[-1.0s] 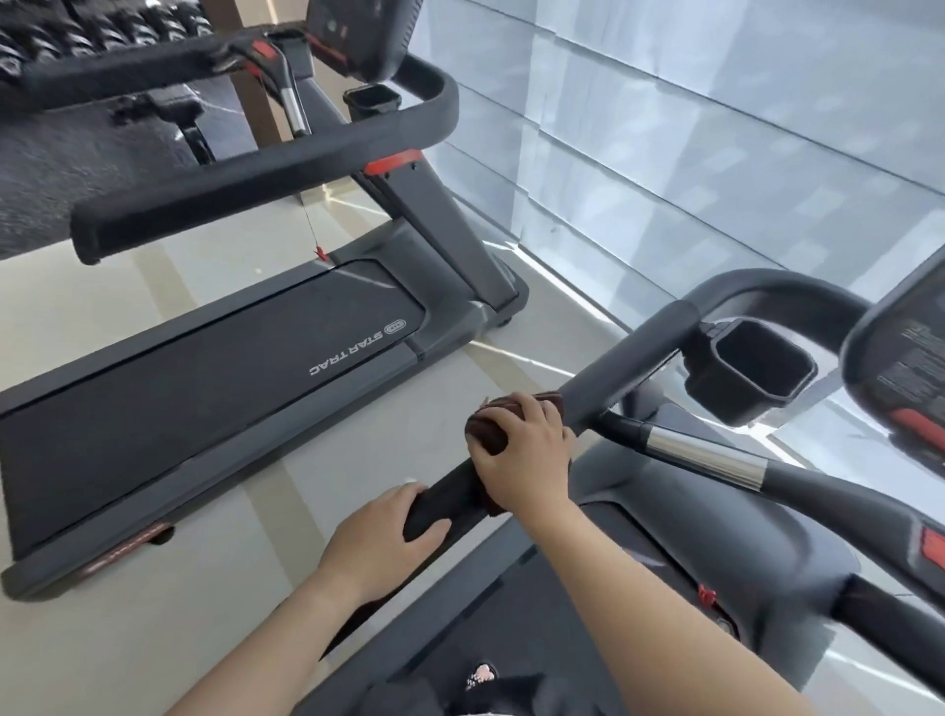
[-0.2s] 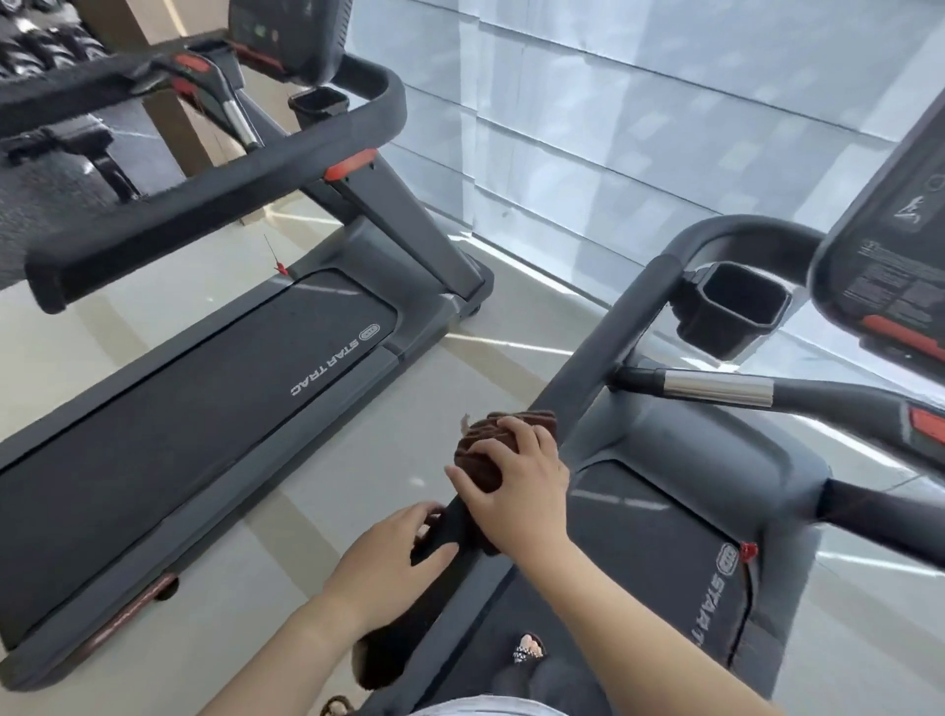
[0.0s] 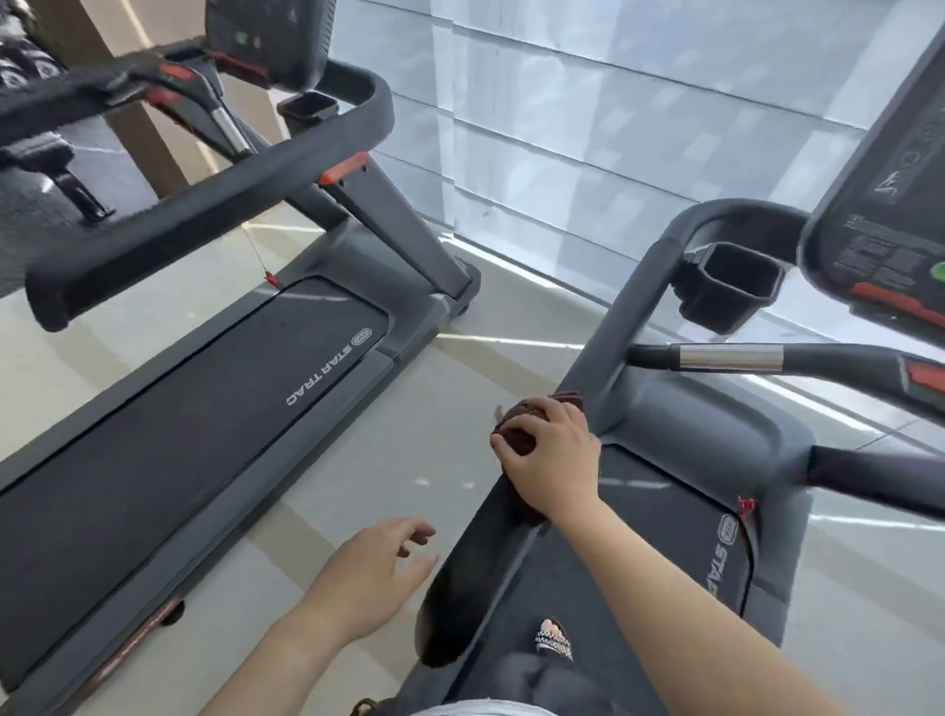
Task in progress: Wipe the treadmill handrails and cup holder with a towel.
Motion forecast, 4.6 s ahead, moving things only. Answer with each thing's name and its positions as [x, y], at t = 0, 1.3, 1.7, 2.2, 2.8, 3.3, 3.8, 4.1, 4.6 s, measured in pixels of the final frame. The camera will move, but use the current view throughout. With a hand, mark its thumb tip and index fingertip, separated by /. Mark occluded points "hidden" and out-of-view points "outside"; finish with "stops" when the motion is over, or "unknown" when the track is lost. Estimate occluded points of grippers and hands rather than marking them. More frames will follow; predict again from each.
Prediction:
dark brown towel: [529, 430] [520, 486] [522, 482] [436, 619] [432, 599] [471, 561] [437, 604] [374, 656] outside
left hand: [437, 547]/[440, 527] [469, 452]/[479, 442] [518, 429]/[528, 423] [519, 520]/[541, 514] [509, 505]/[544, 510] [542, 496]/[542, 512] [528, 532]/[535, 537] [513, 589]/[504, 604] outside
right hand: [497, 433]/[502, 429] [494, 495]/[503, 469] [497, 484]/[511, 458] [427, 607]/[453, 592] [414, 580]/[443, 574] [451, 520]/[475, 524] [459, 587]/[478, 609] [394, 645]/[409, 668] outside

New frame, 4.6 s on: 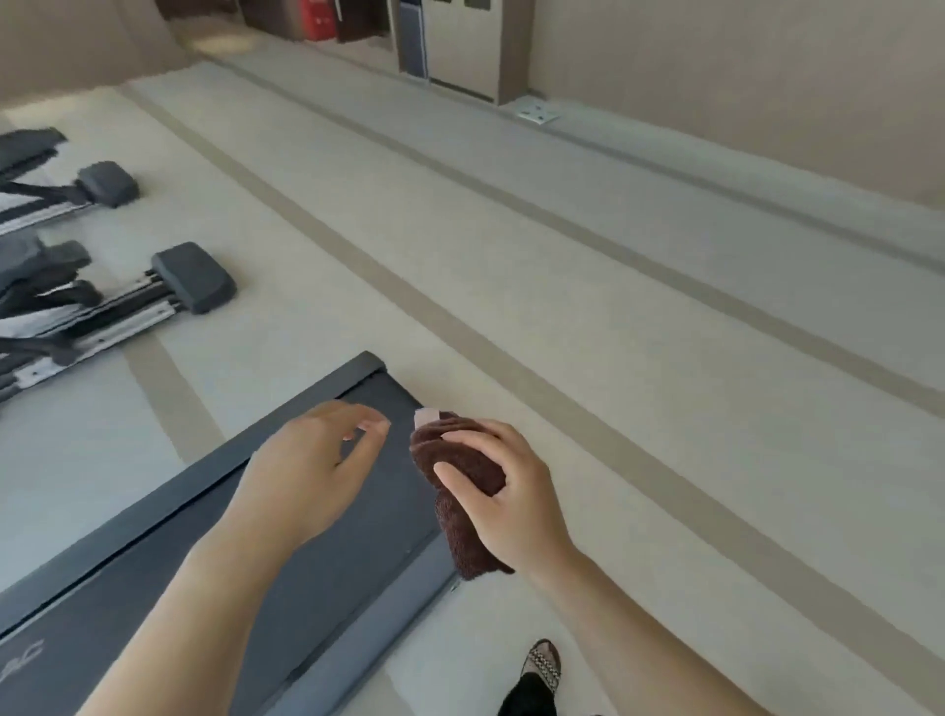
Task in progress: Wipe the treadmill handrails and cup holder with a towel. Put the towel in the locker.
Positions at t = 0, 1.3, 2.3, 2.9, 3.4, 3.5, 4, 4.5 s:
dark brown towel: [459, 478] [699, 137] [619, 31] outside outside outside outside outside
left hand: [377, 421]/[392, 426] [666, 125]/[667, 133] [592, 27]/[590, 32] outside outside outside outside outside
right hand: [439, 465]/[439, 438] [691, 130]/[693, 123] [613, 29]/[611, 25] outside outside outside outside outside

